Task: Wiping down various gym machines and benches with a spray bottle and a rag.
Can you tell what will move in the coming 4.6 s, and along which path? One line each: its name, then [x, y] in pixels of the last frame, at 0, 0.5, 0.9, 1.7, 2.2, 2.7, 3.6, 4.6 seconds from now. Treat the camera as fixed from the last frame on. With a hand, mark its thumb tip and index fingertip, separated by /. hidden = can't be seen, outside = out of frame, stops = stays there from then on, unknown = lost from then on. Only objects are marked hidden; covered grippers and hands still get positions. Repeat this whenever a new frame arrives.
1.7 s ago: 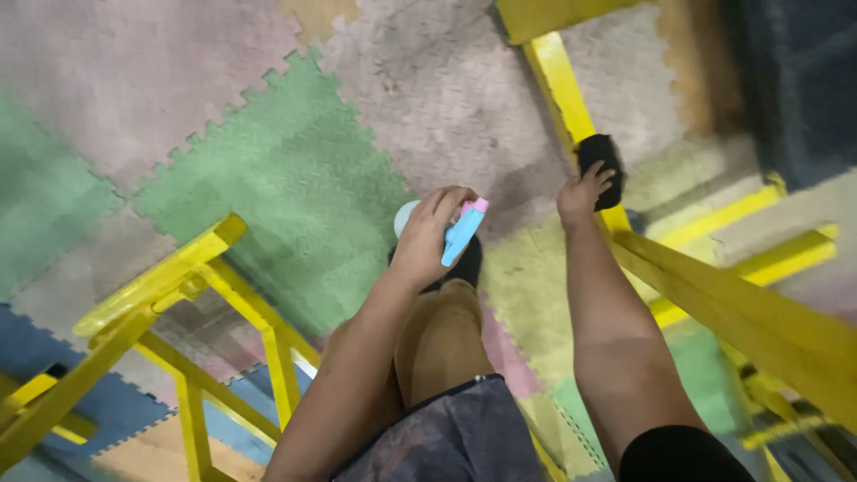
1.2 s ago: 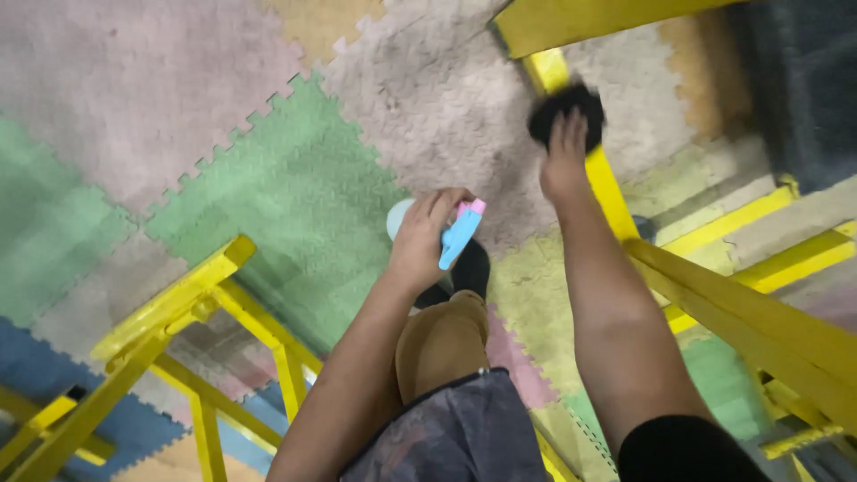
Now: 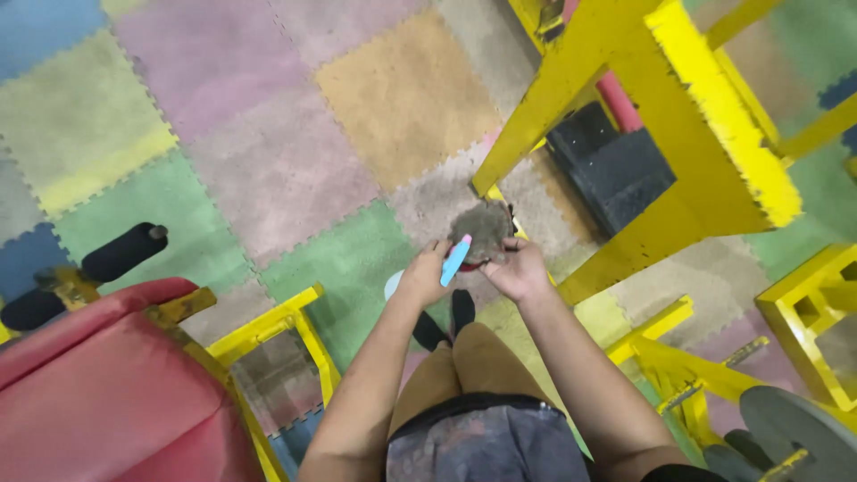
spray bottle with blue head and pink nozzle: [453, 262] [481, 156] [529, 52] outside outside outside outside outside
dark gray rag: [482, 230] [555, 96] [528, 67] [552, 83] [561, 70] [533, 125] [562, 120] [554, 53]
left hand: [452, 279]/[450, 241] [487, 169]/[489, 127] [540, 56]/[551, 3] outside outside outside [508, 4]/outside [462, 18]/[488, 9]
right hand: [505, 238]/[483, 229] [598, 102]/[582, 76] [528, 76]/[553, 70] [615, 76]/[603, 63] [606, 75]/[608, 46] [565, 116]/[573, 78] [579, 127]/[587, 115] [521, 39]/[553, 56]

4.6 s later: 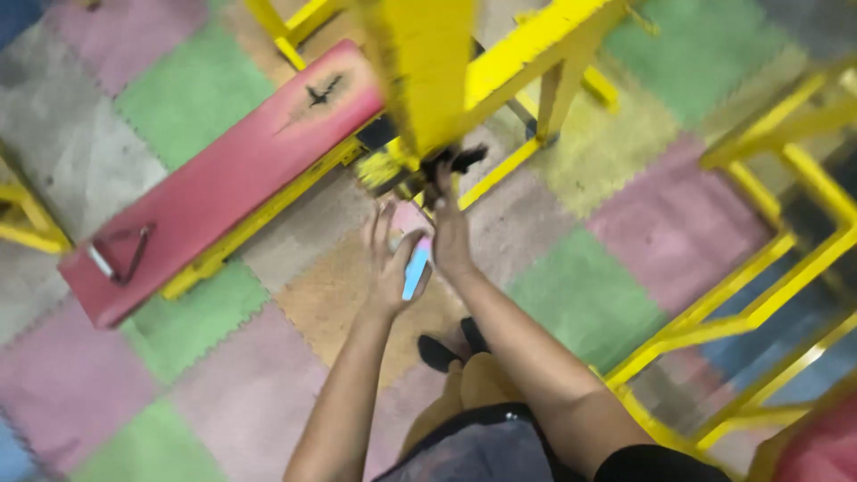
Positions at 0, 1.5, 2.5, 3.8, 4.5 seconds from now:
spray bottle with blue head and pink nozzle: [415, 270] [427, 267] [407, 219] [408, 219] [417, 209]
dark gray rag: [449, 166] [447, 205] [460, 102] outside [479, 62]
left hand: [427, 256]/[425, 234] [437, 267]/[439, 246] [420, 227]/[405, 187] [419, 232]/[409, 194] [432, 215]/[415, 178]
right hand: [441, 198]/[445, 166] [452, 204]/[444, 200] [458, 112]/[436, 123] outside [476, 94]/[473, 85]

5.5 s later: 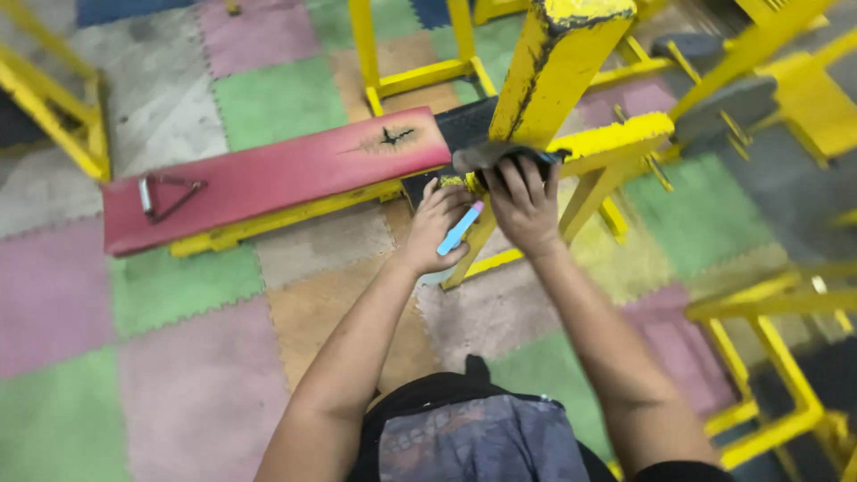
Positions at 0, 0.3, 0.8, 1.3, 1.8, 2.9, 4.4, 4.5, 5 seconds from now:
spray bottle with blue head and pink nozzle: [458, 232] [450, 234] [421, 248] [366, 241] [394, 174] [388, 146] [426, 108] [436, 106] [438, 117]
dark gray rag: [506, 158] [513, 65] [466, 171] [449, 171] [448, 159] [447, 150] [470, 15] [515, 15] [505, 182]
left hand: [464, 245]/[477, 209] [457, 248]/[468, 215] [422, 258]/[442, 231] [375, 254]/[387, 228] [404, 189]/[420, 165] [381, 161]/[405, 152] [417, 120]/[439, 115] [428, 117]/[448, 112] [431, 124]/[450, 123]
right hand: [498, 187]/[493, 169] [516, 110]/[515, 67] [466, 214]/[463, 183] [467, 188]/[469, 180] [455, 190]/[465, 175] [441, 174]/[454, 173] [458, 47]/[464, 2] [477, 44]/[502, 18] [464, 191]/[498, 181]

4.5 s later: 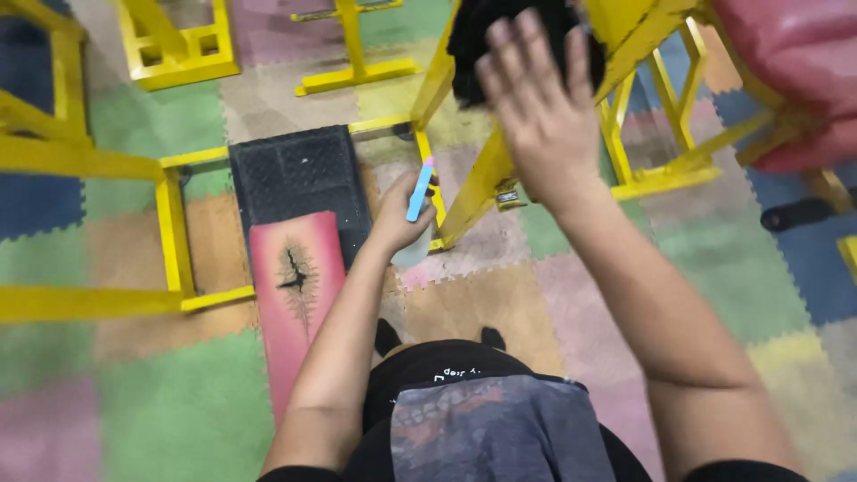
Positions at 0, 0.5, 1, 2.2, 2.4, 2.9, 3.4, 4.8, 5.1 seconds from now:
spray bottle with blue head and pink nozzle: [419, 195] [406, 200] [384, 211] [490, 206] [513, 224] [547, 233] [558, 233] [725, 237] [751, 189]
dark gray rag: [509, 40] [490, 143] [465, 197] [533, 142] [543, 184] [549, 183] [561, 185] [738, 204] [747, 154]
left hand: [433, 207]/[433, 183] [416, 210]/[418, 187] [390, 217]/[389, 190] [505, 218]/[514, 182] [526, 230]/[526, 195] [560, 238]/[543, 205] [570, 233]/[552, 204] [740, 241]/[717, 227] [766, 199]/[747, 183]
right hand: [505, 103]/[496, 59] [489, 189]/[486, 150] [468, 223]/[463, 204] [531, 187]/[529, 159] [559, 204]/[561, 191] [568, 201]/[561, 193] [575, 189]/[566, 182] [765, 182]/[722, 190] [772, 148]/[741, 141]

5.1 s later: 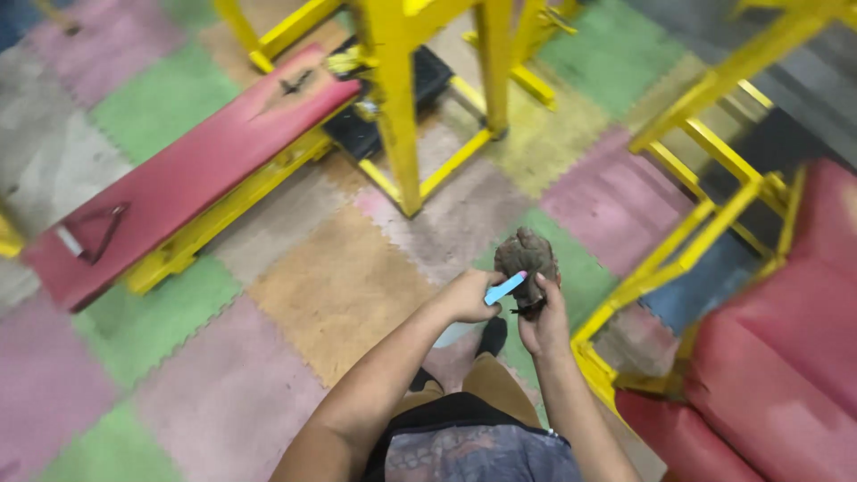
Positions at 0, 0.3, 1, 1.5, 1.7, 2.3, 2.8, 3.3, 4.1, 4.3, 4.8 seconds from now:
spray bottle with blue head and pink nozzle: [498, 292] [563, 292] [677, 272] [725, 264] [732, 227] [769, 75] outside outside outside outside outside
dark gray rag: [526, 264] [595, 274] [715, 259] [758, 270] [765, 237] [784, 113] outside outside outside outside [838, 7]
left hand: [495, 308]/[505, 289] [559, 303]/[570, 288] [668, 284]/[679, 269] [711, 270]/[726, 264] [716, 232]/[732, 229] [768, 91]/[784, 79] outside outside outside outside outside
right hand: [542, 276]/[539, 255] [611, 290]/[608, 271] [730, 273]/[726, 256] [768, 281]/[761, 266] [772, 248]/[769, 238] [797, 121]/[795, 117] outside outside outside outside outside

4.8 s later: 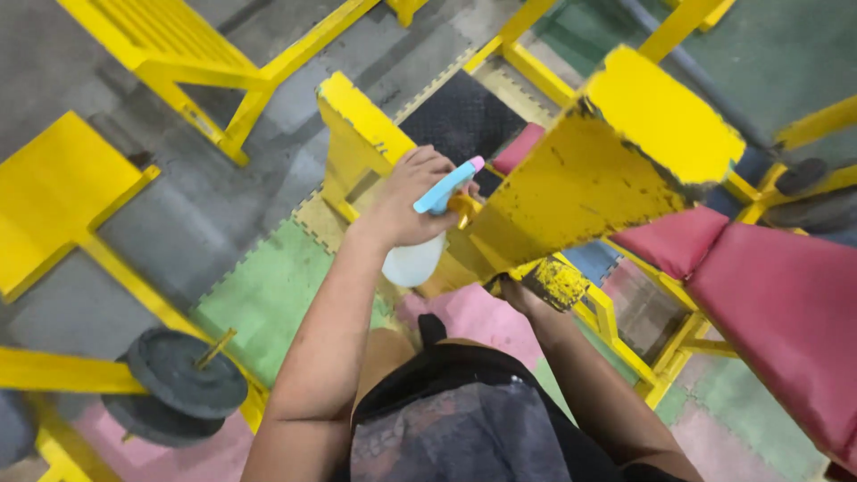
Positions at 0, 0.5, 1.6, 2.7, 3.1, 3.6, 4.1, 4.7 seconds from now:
spray bottle with blue head and pink nozzle: [437, 199] [433, 192] [430, 187] [390, 145] [378, 135] [381, 133] [394, 139] [378, 128]
dark gray rag: [498, 284] hidden [529, 232] [416, 188] [424, 185] [422, 183] [415, 204] [658, 62]
left hand: [455, 219]/[472, 192] [439, 213]/[455, 184] [423, 206]/[476, 179] [371, 158]/[412, 161] [359, 155]/[411, 152] [358, 150]/[403, 157] [370, 156]/[413, 154] [362, 142]/[400, 151]
right hand: [493, 261]/[494, 244] [531, 248]/[514, 234] [492, 272]/[501, 270] [413, 225]/[427, 212] [415, 211]/[411, 210] [413, 210]/[406, 205] [404, 217]/[425, 204] [646, 37]/[664, 61]

